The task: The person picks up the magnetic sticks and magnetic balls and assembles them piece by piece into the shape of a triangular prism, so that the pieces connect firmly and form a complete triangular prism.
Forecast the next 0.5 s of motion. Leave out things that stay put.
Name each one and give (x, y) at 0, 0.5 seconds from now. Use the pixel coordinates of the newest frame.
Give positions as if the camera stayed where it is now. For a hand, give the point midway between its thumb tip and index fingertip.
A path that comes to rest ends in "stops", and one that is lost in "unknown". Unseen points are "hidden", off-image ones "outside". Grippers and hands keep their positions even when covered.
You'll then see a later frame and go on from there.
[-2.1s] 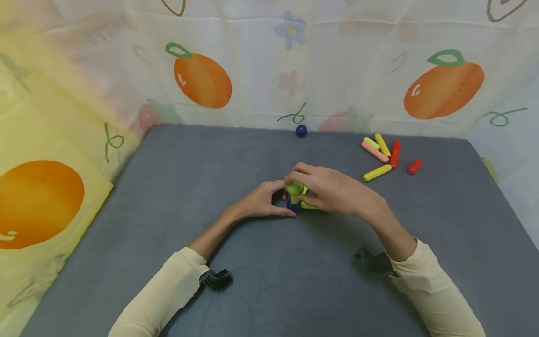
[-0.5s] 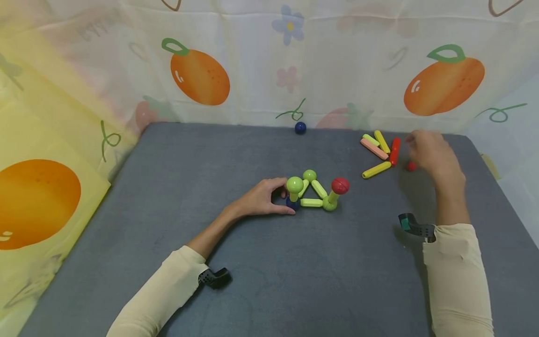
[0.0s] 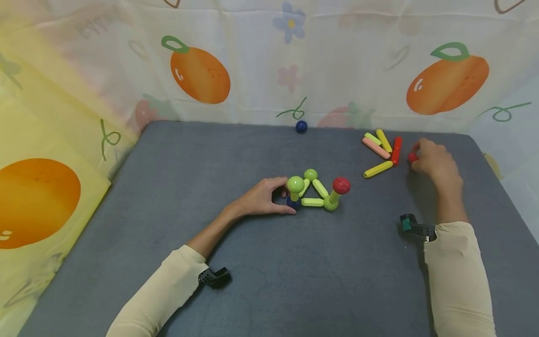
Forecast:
red magnetic stick: (413, 157) (381, 135)
right hand: (407, 157) (371, 141)

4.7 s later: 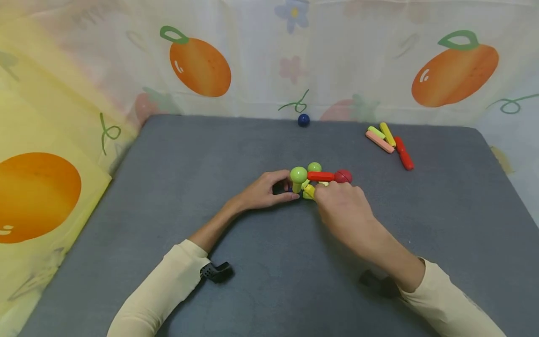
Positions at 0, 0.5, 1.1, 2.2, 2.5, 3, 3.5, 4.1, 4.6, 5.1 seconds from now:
magnetic stick and ball frame: (313, 183) (313, 183) (313, 183) (316, 181) (314, 176) (307, 183) (313, 183) (311, 174) (314, 167) (313, 168)
green magnetic ball: (299, 174) (299, 174) (299, 174) (297, 167) (296, 156) (291, 157) (311, 150) (333, 149) (337, 143) (337, 147)
red magnetic stick: (321, 176) (321, 176) (321, 176) (319, 168) (316, 163) (303, 172) (308, 167) (313, 149) (317, 142) (317, 147)
long yellow magnetic stick: (311, 191) (309, 185) (310, 183) (315, 181) (312, 177) (301, 182) (305, 173) (311, 163) (315, 157) (315, 159)
left hand: (290, 193) (290, 193) (289, 193) (290, 188) (288, 178) (286, 174) (298, 199) (287, 174) (292, 166) (292, 166)
right hand: (317, 205) (315, 200) (317, 199) (340, 194) (321, 194) (312, 199) (318, 194) (319, 176) stops

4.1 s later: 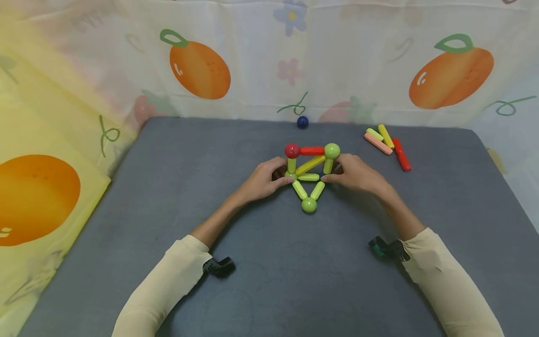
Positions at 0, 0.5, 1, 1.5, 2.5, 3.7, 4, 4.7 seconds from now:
red magnetic stick: (404, 162) (404, 162) (404, 162) (404, 162) (403, 164) (377, 161) (323, 186) (314, 188)
right hand: (318, 177) (323, 172) (320, 176) (320, 175) (390, 151) (365, 157) (318, 185) (305, 193)

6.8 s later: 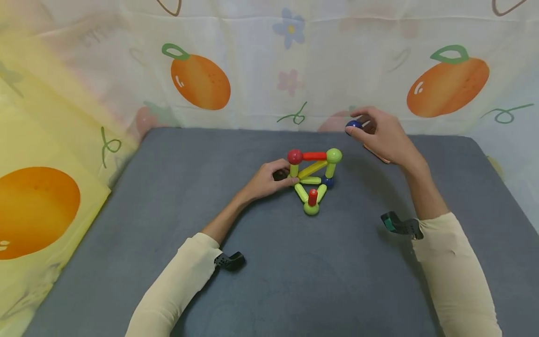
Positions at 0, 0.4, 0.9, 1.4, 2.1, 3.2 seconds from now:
dark blue magnetic ball: (354, 126) (319, 177) (314, 189) (315, 187) (316, 186) (322, 189)
right hand: (340, 127) (311, 181) (301, 194) (303, 192) (350, 150) (386, 160)

